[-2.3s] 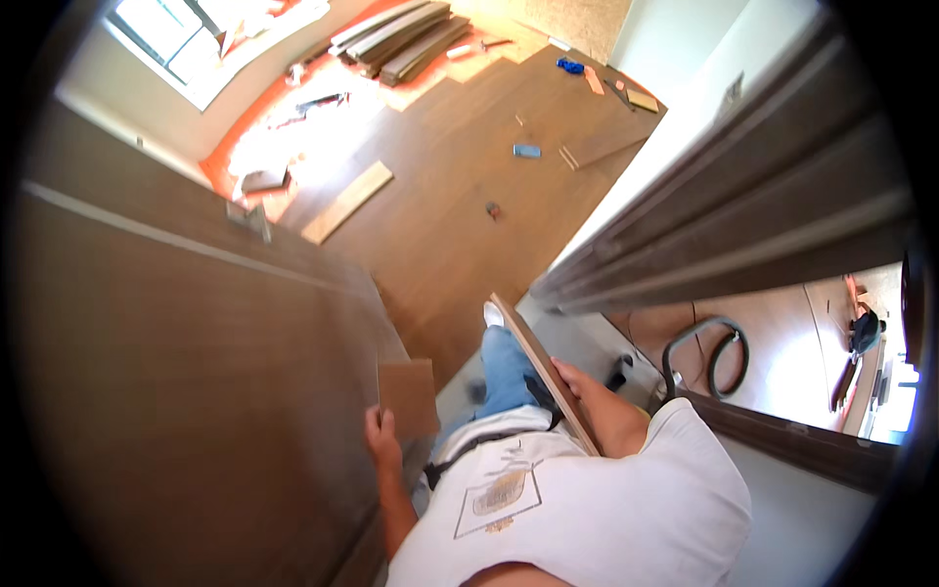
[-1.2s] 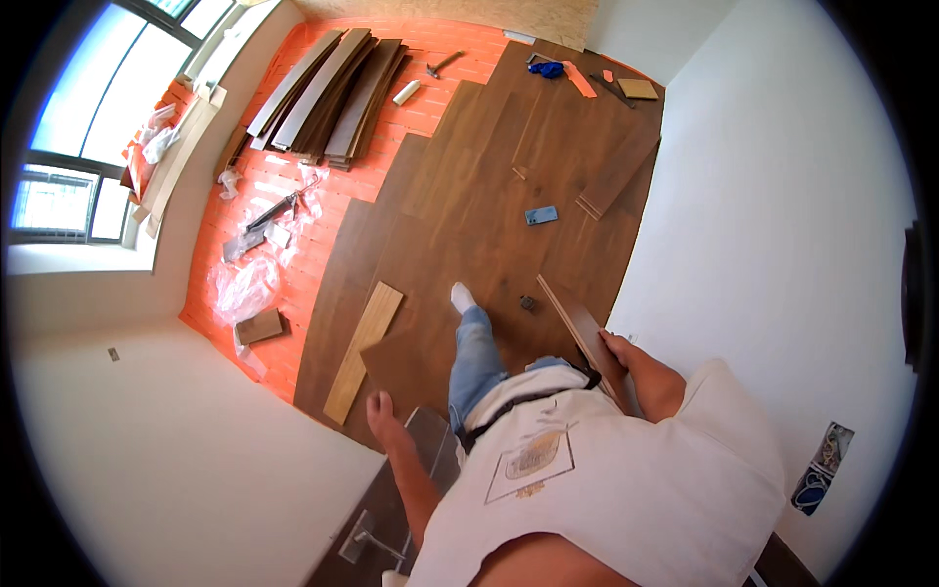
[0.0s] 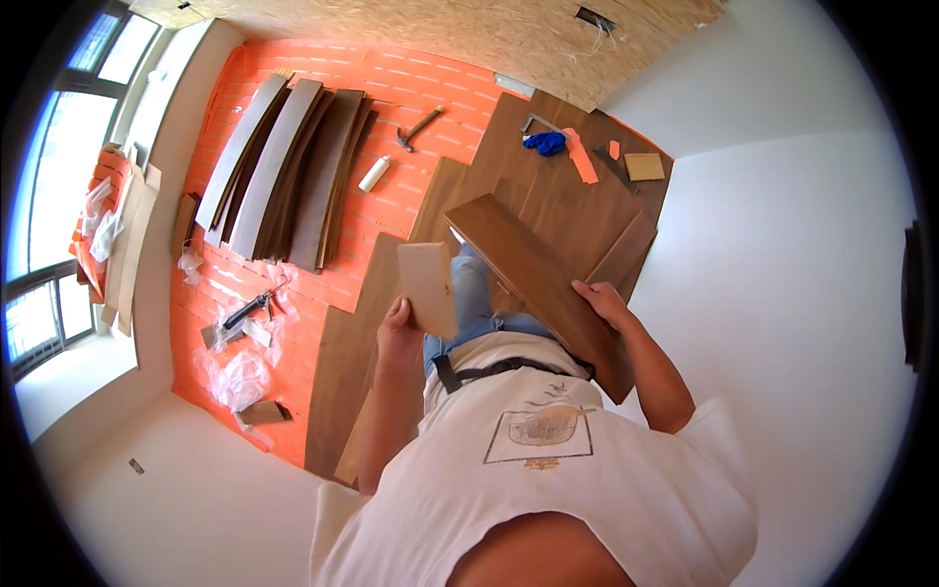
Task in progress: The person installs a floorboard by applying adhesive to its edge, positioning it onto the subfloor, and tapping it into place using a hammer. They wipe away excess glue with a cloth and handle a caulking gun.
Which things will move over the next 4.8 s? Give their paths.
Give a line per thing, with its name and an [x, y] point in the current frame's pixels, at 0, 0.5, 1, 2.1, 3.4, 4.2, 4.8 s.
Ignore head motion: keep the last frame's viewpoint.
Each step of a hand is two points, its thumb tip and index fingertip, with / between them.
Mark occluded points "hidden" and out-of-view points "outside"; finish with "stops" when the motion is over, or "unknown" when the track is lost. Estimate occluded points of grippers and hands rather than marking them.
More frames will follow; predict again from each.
short brown floorboard piece: [427, 288] [433, 173] [432, 172] [442, 131] [461, 87] stops
long brown floorboard: [540, 291] [535, 175] [475, 148] [456, 137] [447, 138] stops
white glue bottle: [374, 173] [374, 173] [374, 173] [374, 173] [374, 173] [376, 176] [511, 95]
red carpenter pencil: hidden [559, 126] [473, 115] [428, 116] [508, 134] stops
left hand: [404, 304]/[417, 290] [411, 197]/[421, 190] [433, 188]/[433, 190] [435, 136]/[434, 135] [422, 124]/[420, 124] [383, 172]/[373, 165] [492, 86]/[501, 90]
right hand: [575, 286]/[582, 304] [537, 151]/[565, 148] [469, 134]/[482, 126] [432, 134]/[432, 130] [508, 136]/[506, 132] [485, 135]/[485, 134] [514, 103]/[523, 93]

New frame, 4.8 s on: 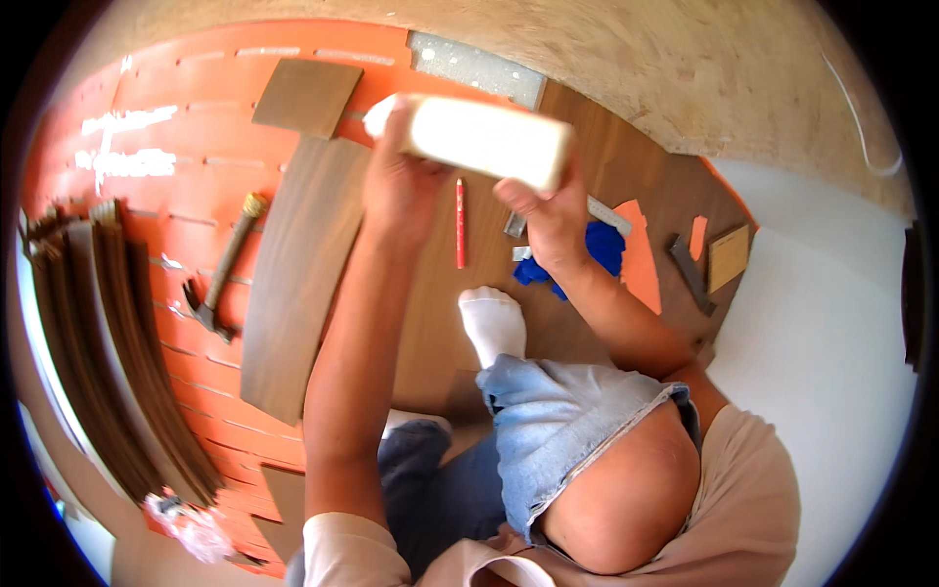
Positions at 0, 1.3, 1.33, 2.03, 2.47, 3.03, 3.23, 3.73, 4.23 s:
short brown floorboard piece: [307, 97] [307, 97] [307, 97] [307, 97] [307, 97] [318, 95] [320, 96] [407, 96] [407, 103]
white glue bottle: [477, 139] [508, 70] [508, 69] [549, 62] [591, 129] [584, 138] [574, 132] [533, 106] [529, 111]
left hand: [396, 101]/[433, 100] [545, 319]/[531, 319] [545, 319]/[531, 319] [540, 317]/[529, 319] [340, 135]/[328, 128] [282, 89]/[276, 110] [280, 93]/[285, 104] [390, 125]/[391, 124] [388, 126]/[384, 136]
right hand: [494, 186]/[528, 123] [502, 68]/[510, 40] [502, 67]/[510, 39] [540, 72]/[564, 40] [633, 123]/[609, 122] [628, 133]/[602, 130] [611, 129]/[594, 123] [570, 99]/[570, 77] [559, 107]/[565, 75]

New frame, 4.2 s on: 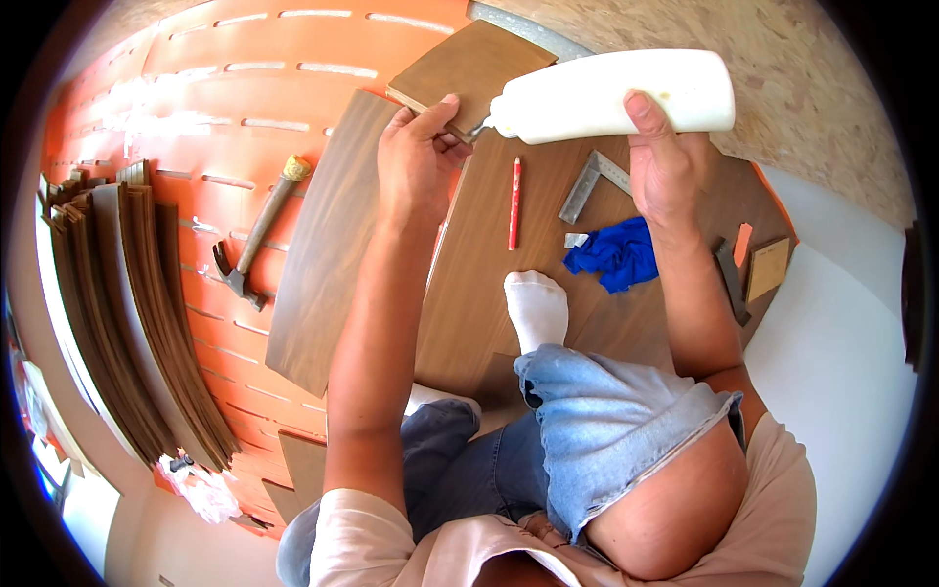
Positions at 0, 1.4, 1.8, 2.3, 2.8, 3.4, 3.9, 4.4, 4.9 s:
short brown floorboard piece: [469, 73] [500, 52] [508, 53] [484, 46] [463, 54] [519, 93] [504, 90] [467, 51] [471, 50]
white glue bottle: [613, 95] [712, 166] stops
orange underlay sheet: [242, 110] [242, 110] [242, 110] [242, 110] [242, 110] [242, 110] [284, 19] [277, 29] [280, 34]
left hand: [449, 96]/[443, 107] [466, 34]/[459, 50] [471, 35]/[449, 36] [443, 35]/[426, 38] [410, 32]/[402, 39] [438, 50]/[438, 41] [437, 41]/[443, 18] [401, 37]/[405, 17] [405, 30]/[388, 11]
right hand: [638, 95]/[643, 63] [658, 165]/[639, 171] [555, 78]/[560, 87] [529, 65]/[535, 74] [514, 71]/[519, 84] [571, 108]/[569, 129] [559, 99]/[561, 122] [515, 53]/[527, 71] [520, 48]/[531, 69]

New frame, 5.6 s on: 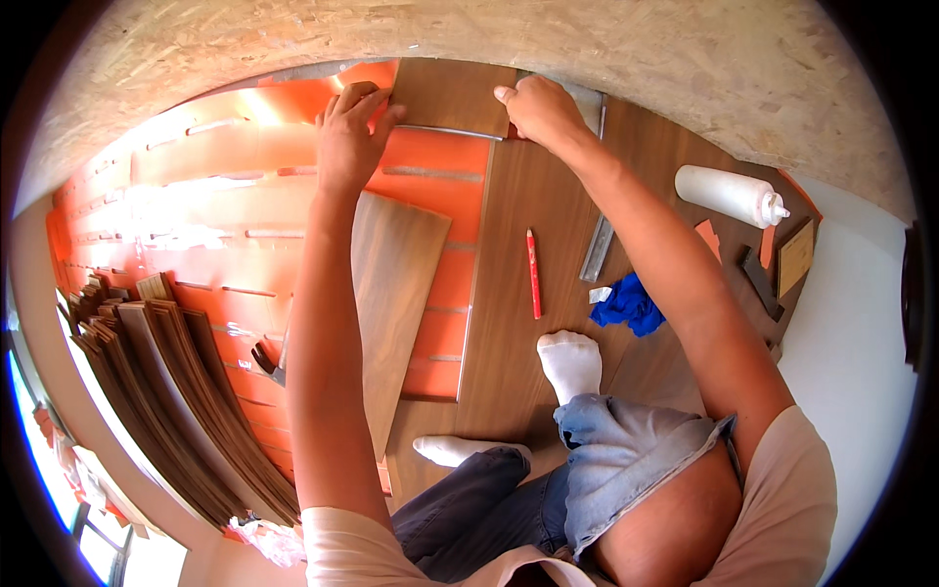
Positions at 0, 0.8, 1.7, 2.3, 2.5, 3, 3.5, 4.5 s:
short brown floorboard piece: [452, 97] [442, 104] [449, 95] [449, 94] [451, 96] [483, 98] [515, 107] [534, 109]
orange underlay sheet: [249, 179] [254, 178] [256, 180] [257, 178] [251, 177] [261, 179] [290, 177] [292, 175]
left hand: [396, 113]/[381, 83] [395, 131]/[380, 92] [406, 124]/[389, 84] [388, 127]/[389, 83] [389, 127]/[394, 86] [384, 122]/[426, 96] [424, 130]/[461, 102] [473, 126]/[481, 102]
right hand: [497, 89]/[525, 122] [488, 94]/[524, 123] [492, 86]/[525, 113] [497, 85]/[523, 116] [499, 89]/[523, 116] [538, 97]/[553, 124] [566, 109]/[584, 137] [585, 121]/[614, 143]

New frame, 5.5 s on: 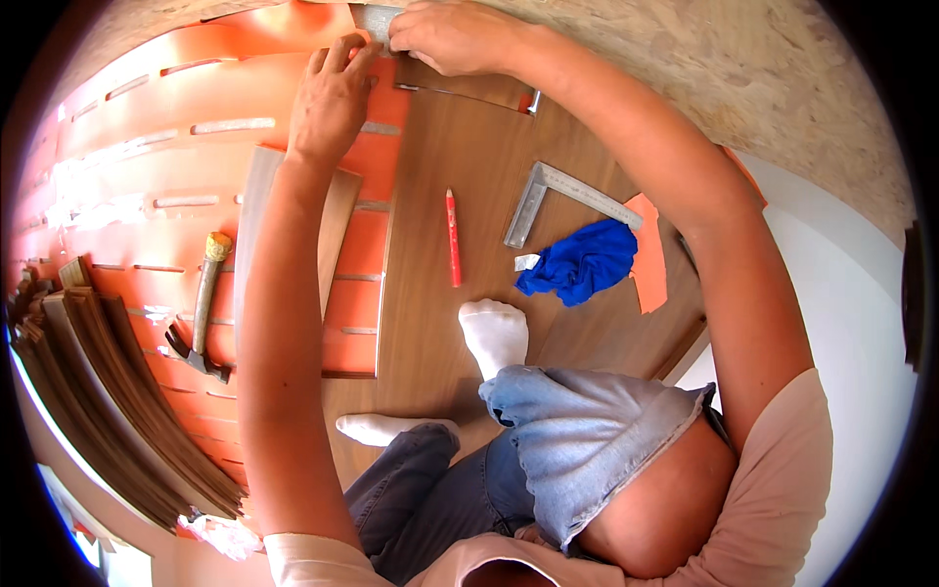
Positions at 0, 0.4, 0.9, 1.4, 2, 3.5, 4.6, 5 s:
short brown floorboard piece: [464, 81] [467, 79] [465, 62] [466, 59] [440, 48] [451, 54] [465, 57] [471, 60]
orange underlay sheet: [198, 147] [199, 129] [180, 133] [193, 130] [192, 126] [198, 126] stops
left hand: [371, 71]/[379, 48] [361, 62]/[358, 53] [335, 66]/[340, 42] [401, 60]/[380, 60] [384, 48]/[359, 56] [389, 58]/[370, 61] [401, 61]/[385, 67] [416, 69]/[401, 64]
right hand: [411, 52]/[410, 50] [421, 38]/[403, 30] [545, 93]/[534, 80] [519, 67]/[527, 89] [498, 60]/[501, 84] [510, 75]/[516, 100] [517, 86]/[524, 108] [520, 85]/[530, 111]

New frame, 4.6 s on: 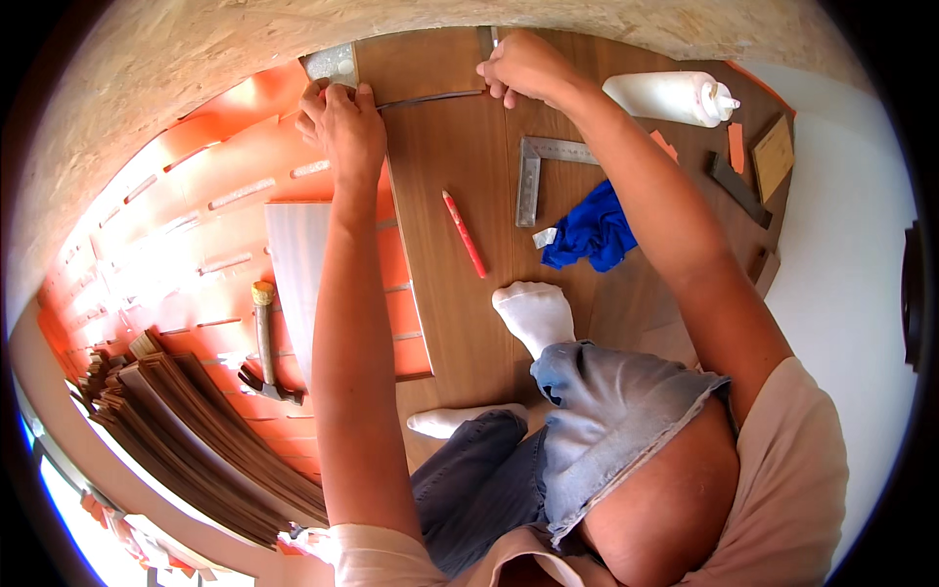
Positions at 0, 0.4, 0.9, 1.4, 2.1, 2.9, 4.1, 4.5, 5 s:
short brown floorboard piece: [420, 65] [426, 65] [435, 65] [437, 67] [439, 66] [442, 60] [444, 55] [442, 51] [444, 63]
left hand: [364, 91]/[355, 101] [380, 93]/[366, 93] [385, 86]/[366, 84] [415, 68]/[369, 54] [396, 66]/[369, 64] [395, 53]/[374, 69] [379, 44]/[370, 54] [371, 51]/[363, 50] [373, 55]/[367, 55]
right hand: [481, 72]/[497, 90] [482, 70]/[503, 90] [497, 75]/[521, 90] [521, 85]/[497, 60] [510, 93]/[482, 68] [499, 103]/[477, 66] [508, 115]/[477, 81] [503, 101]/[469, 78] [509, 91]/[480, 59]

